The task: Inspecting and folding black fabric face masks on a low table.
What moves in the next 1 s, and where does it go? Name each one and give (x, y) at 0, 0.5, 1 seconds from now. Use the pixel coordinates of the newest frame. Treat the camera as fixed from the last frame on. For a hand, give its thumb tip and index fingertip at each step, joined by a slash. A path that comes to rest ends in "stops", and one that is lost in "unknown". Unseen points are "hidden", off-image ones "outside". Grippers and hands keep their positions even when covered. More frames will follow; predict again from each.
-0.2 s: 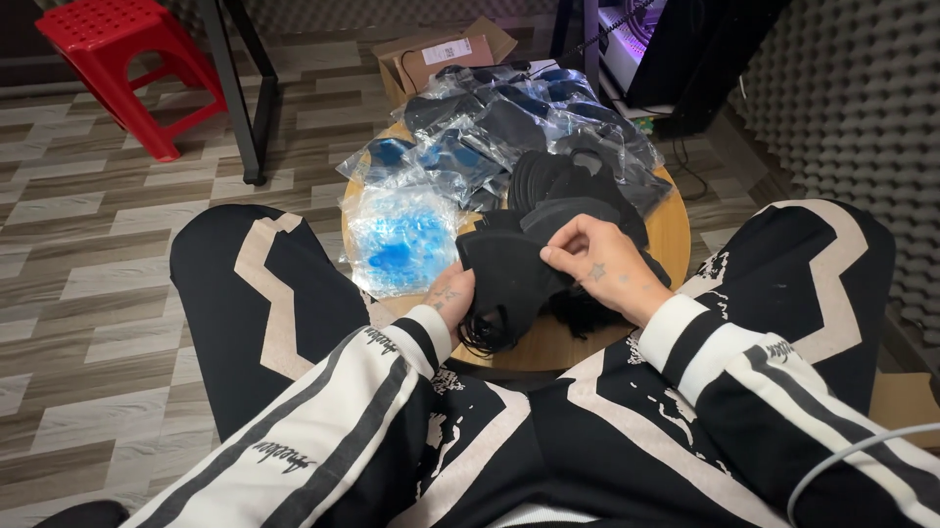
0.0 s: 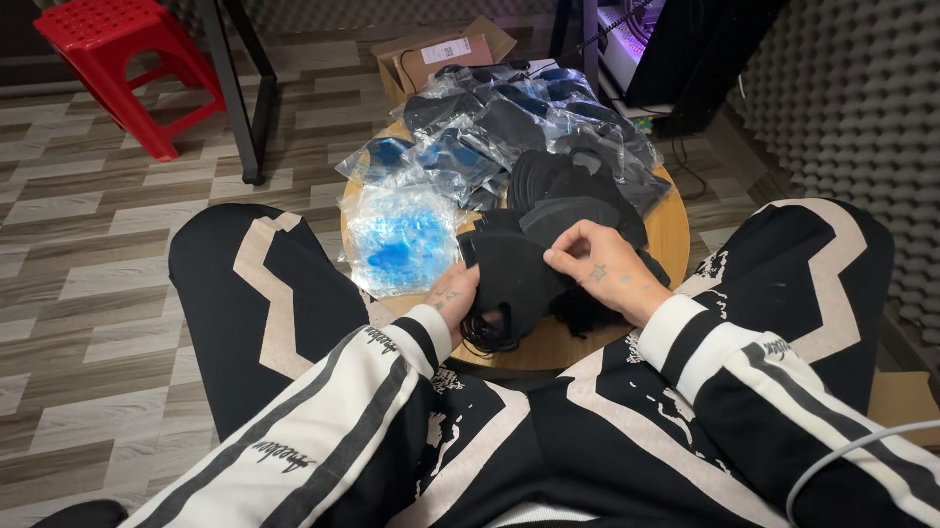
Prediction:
left hand: (490, 250)/(492, 260) (484, 234)/(482, 258) (465, 220)/(496, 217)
right hand: (552, 258)/(556, 254) (545, 257)/(540, 262) (544, 253)/(532, 268)

